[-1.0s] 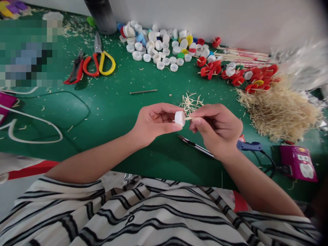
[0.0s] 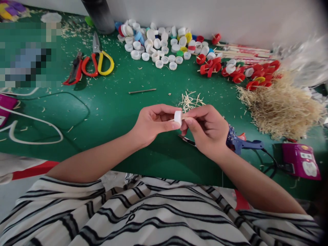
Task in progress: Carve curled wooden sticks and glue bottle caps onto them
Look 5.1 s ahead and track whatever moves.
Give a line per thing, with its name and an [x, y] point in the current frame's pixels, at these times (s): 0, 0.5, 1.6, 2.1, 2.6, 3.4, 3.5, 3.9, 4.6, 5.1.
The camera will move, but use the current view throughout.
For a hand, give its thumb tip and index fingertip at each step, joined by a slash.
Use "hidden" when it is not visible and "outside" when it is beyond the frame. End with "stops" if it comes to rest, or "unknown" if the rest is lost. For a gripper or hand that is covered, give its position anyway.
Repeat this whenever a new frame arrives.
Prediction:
blue hot glue gun: [237, 143] [237, 143] [237, 143] [239, 140] [237, 139] [227, 133] stops
left hand: [183, 129]/[180, 112] [183, 128]/[179, 111] [179, 127]/[182, 116] [181, 129]/[183, 117] [179, 122]/[182, 112] [184, 123]/[181, 113] [185, 126]/[181, 114] stops

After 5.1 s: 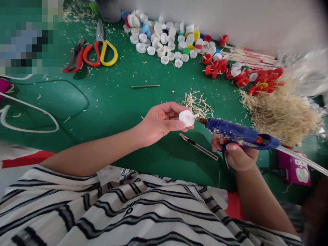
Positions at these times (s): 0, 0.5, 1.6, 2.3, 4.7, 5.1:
white bottle cap: [187, 119] [188, 123] [189, 126] [188, 127] [186, 123] [187, 123]
short wooden stick: [191, 117] [194, 123] [192, 128] [192, 128] [189, 123] [190, 125]
blue hot glue gun: [239, 135] hidden [258, 139] [257, 136] hidden hidden
left hand: [191, 125]/[187, 114] [191, 130]/[191, 117] [186, 142]/[192, 118] [184, 142]/[192, 118] [186, 140]/[187, 116] [185, 141]/[189, 117]
right hand: [225, 145]/[222, 145] [227, 145]/[223, 147] [232, 153]/[226, 153] [232, 150]/[226, 153] unknown

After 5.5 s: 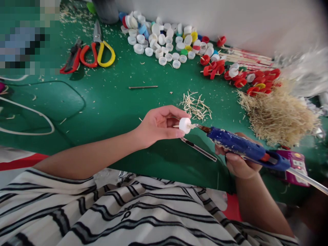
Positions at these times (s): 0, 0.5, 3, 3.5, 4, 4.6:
white bottle cap: [185, 125] [186, 125] [184, 122] [186, 124] [184, 123] [221, 72]
short wooden stick: [189, 126] [191, 126] [189, 120] [190, 122] [188, 121] [222, 71]
blue hot glue gun: hidden [247, 141] hidden hidden [275, 140] outside
left hand: [185, 140]/[187, 119] [188, 131]/[193, 119] [187, 127]/[189, 116] [187, 132]/[189, 118] [185, 136]/[186, 116] [217, 83]/[223, 65]

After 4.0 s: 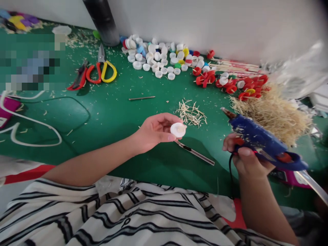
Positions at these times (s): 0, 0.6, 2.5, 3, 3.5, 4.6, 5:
white bottle cap: [178, 130] [209, 83] hidden [239, 97] [252, 122] [229, 109] [214, 74]
short wooden stick: [181, 128] [210, 82] hidden [239, 97] [253, 119] [229, 107] hidden
blue hot glue gun: [261, 141] outside [300, 130] [289, 125] [286, 136] [292, 136] [294, 134]
left hand: [179, 142]/[180, 124] [206, 92]/[210, 77] unknown
right hand: [237, 149]/[231, 143] [295, 135]/[290, 133] [271, 132]/[269, 131] [246, 123]/[254, 122] [245, 130]/[244, 130] [247, 128]/[253, 127] [250, 127]/[253, 129]

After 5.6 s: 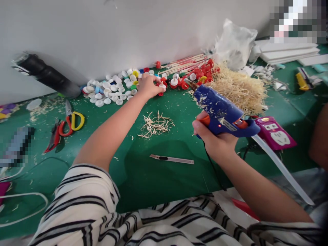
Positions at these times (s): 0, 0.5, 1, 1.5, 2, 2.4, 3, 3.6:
white bottle cap: [162, 87] [162, 88] [162, 88] [162, 88] [162, 89] [155, 84] [152, 76] [148, 78]
left hand: [166, 93]/[159, 85] [160, 94]/[156, 87] [160, 91]/[158, 86] [159, 90]/[159, 87] [159, 88]/[161, 87] [153, 83]/[155, 81] [151, 77]/[150, 77] [147, 81]/[145, 81]

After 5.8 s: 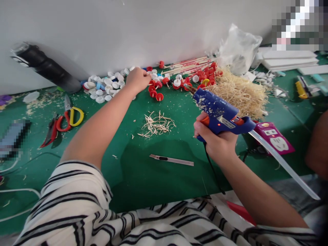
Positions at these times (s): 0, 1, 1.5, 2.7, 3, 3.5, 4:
left hand: [151, 78]/[150, 80] [141, 80]/[142, 82] [149, 72]/[149, 75] [121, 89]/[121, 90] [108, 101]/[110, 101] [111, 105]/[114, 105] [118, 109]/[121, 108]

